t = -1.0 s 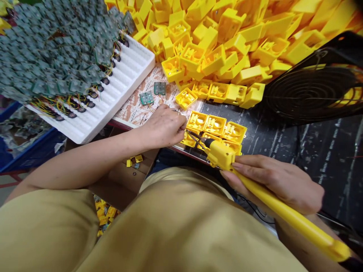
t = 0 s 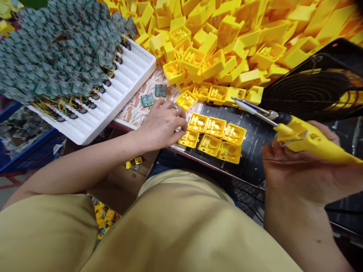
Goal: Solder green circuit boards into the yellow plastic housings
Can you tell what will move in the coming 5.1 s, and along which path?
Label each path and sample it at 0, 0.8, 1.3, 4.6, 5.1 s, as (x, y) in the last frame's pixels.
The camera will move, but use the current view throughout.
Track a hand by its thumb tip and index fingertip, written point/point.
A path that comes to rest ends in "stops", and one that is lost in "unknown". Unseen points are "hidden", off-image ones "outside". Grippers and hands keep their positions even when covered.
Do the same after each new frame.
yellow soldering gun: (249, 153) (246, 153) (230, 165) (234, 94) (278, 107)
green circuit board with brown back: (161, 91) (161, 91) (161, 91) (162, 100) hidden
left hand: (183, 130)/(179, 133) (178, 135)/(178, 139) (179, 137)/(177, 140) (169, 108)/(176, 103) (184, 122)/(185, 125)

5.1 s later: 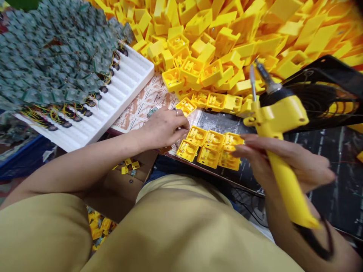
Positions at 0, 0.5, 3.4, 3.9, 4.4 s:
yellow soldering gun: (278, 119) hidden (233, 153) (246, 147) (259, 141)
green circuit board with brown back: (152, 113) (152, 113) (152, 113) (152, 113) (159, 118)
left hand: (184, 130)/(184, 131) (186, 134)/(184, 138) (189, 128)/(187, 131) (191, 128)/(187, 131) (159, 123)/(167, 114)

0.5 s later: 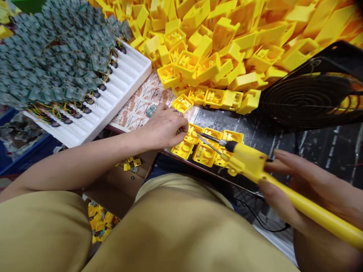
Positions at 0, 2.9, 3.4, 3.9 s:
yellow soldering gun: hidden (226, 151) (241, 145) (256, 139)
left hand: (182, 131)/(180, 135) (185, 126)/(183, 129) (187, 126)/(183, 129) (155, 121)/(164, 111)

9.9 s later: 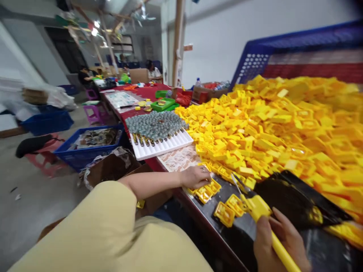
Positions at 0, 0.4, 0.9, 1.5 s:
yellow soldering gun: (258, 208) (311, 243) (248, 213) (242, 209)
yellow plastic housing: (203, 194) (193, 188) stops
right hand: (260, 218)/(276, 212) outside/(325, 246) (251, 223)/(262, 209) (243, 222)/(250, 208)

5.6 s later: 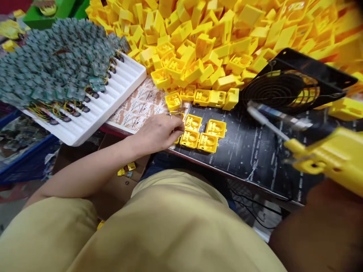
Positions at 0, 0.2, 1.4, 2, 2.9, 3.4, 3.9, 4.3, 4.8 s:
yellow soldering gun: hidden (265, 157) (239, 156) (231, 161) hidden hidden (267, 128) (225, 116) (254, 117)
left hand: (180, 131)/(181, 132) (181, 130)/(180, 132) (183, 130)/(181, 133) (182, 137)/(177, 141) (180, 140)/(178, 142) (116, 66)/(121, 81) (107, 63)/(106, 60) (118, 68)/(113, 74) (118, 45)/(111, 51)

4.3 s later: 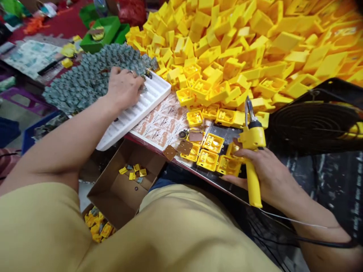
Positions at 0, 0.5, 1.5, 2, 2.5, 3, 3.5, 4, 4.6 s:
yellow soldering gun: (252, 140) (290, 148) (326, 146) (355, 156) (312, 199) (290, 193) (294, 193) (301, 195) (311, 195)
green circuit board with brown back: hidden (142, 73) (224, 148) hidden hidden hidden hidden hidden hidden
left hand: (148, 84)/(141, 88) (151, 67)/(143, 69) (265, 132)/(257, 138) (224, 148)/(219, 149) (225, 149)/(219, 152) stops
right hand: (226, 175)/(234, 154) (237, 173)/(256, 156) (241, 168)/(274, 156) (284, 178)/(297, 175) (316, 214)/(348, 200) (300, 214)/(315, 220) (305, 217)/(326, 221) (317, 218)/(321, 221) (316, 217)/(332, 216)

